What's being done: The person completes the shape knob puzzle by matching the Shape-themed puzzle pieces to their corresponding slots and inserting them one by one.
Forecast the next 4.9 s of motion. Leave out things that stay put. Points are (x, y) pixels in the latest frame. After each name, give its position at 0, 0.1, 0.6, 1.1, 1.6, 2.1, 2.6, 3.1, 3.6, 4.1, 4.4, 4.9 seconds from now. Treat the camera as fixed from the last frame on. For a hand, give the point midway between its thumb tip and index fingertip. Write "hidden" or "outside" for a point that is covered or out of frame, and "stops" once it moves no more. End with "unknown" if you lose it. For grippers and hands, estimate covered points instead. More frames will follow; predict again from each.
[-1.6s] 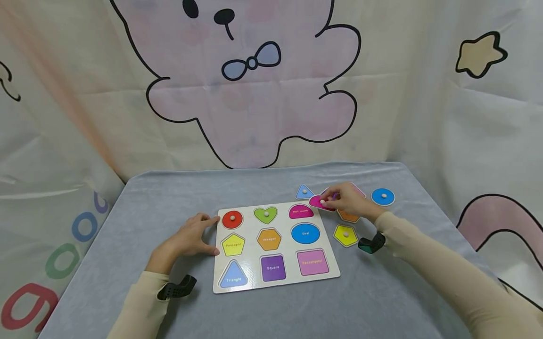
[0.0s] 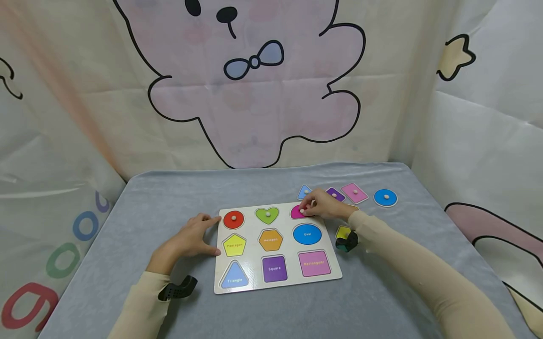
right hand: (305, 213) (305, 213) (305, 213) (304, 212) (305, 207) (317, 208) (330, 213) (344, 223) (352, 233) (354, 237) stops

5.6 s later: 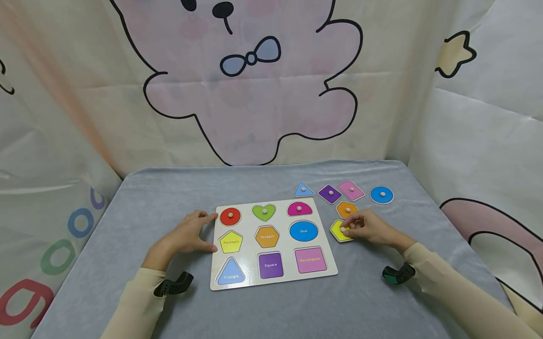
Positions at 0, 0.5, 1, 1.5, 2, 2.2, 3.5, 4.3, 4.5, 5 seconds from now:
yellow pentagon puzzle piece: (342, 231) (327, 224) (308, 219) (295, 218) (282, 220) (278, 221) (254, 228) (237, 236) (234, 238) (230, 241)
right hand: (347, 232) (332, 225) (312, 220) (298, 219) (285, 221) (280, 222) (256, 231) (239, 238) (236, 240) (231, 243)

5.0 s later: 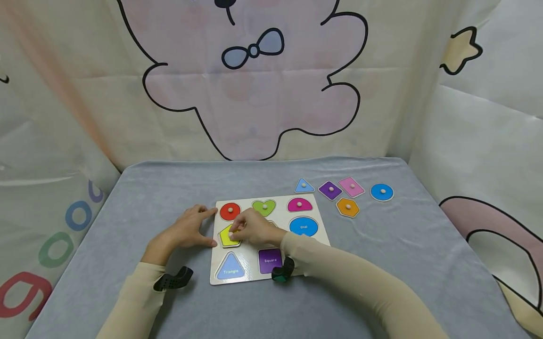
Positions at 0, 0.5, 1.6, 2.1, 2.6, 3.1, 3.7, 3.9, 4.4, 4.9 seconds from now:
right hand: (232, 238) (231, 239) (234, 233) (243, 230) (257, 225) (273, 224) (291, 216) (297, 214) (310, 207) (323, 202)

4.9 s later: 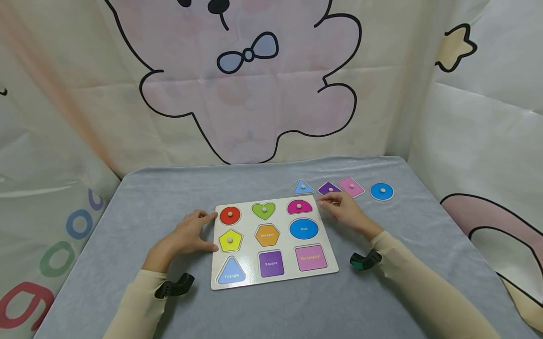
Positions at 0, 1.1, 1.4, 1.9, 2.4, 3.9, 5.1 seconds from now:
orange hexagon puzzle piece: hidden (347, 207) (346, 207) (346, 208) (346, 208) (328, 207) (307, 216)
right hand: (323, 203) (353, 205) (353, 207) (352, 209) (353, 208) (333, 209) (312, 218)

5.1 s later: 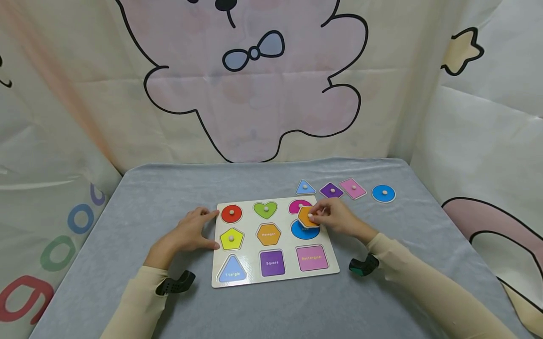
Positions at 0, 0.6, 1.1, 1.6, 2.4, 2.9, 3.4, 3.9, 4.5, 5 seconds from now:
orange hexagon puzzle piece: (310, 217) (299, 218) (286, 223) (274, 227) (269, 232) stops
right hand: (314, 219) (302, 219) (289, 224) (277, 230) (271, 233) (271, 235) (270, 236) (271, 237) (276, 223) (294, 209)

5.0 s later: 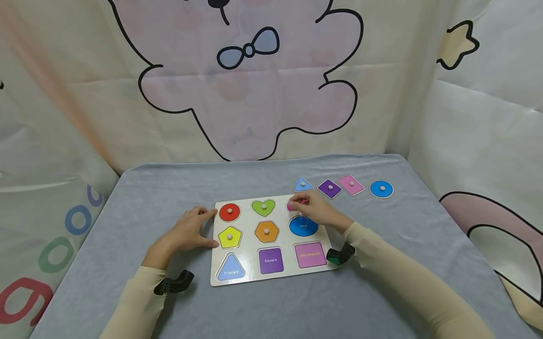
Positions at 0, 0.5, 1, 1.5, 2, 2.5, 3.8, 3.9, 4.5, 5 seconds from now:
blue oval puzzle piece: (382, 189) (382, 189) (382, 189) (382, 189) (382, 189) (381, 189) (381, 190) (381, 190) (372, 188) (347, 191)
right hand: (292, 206) (312, 198) (334, 195) (354, 191) (367, 188) (380, 183) (387, 189) (388, 190) (379, 189) (354, 192)

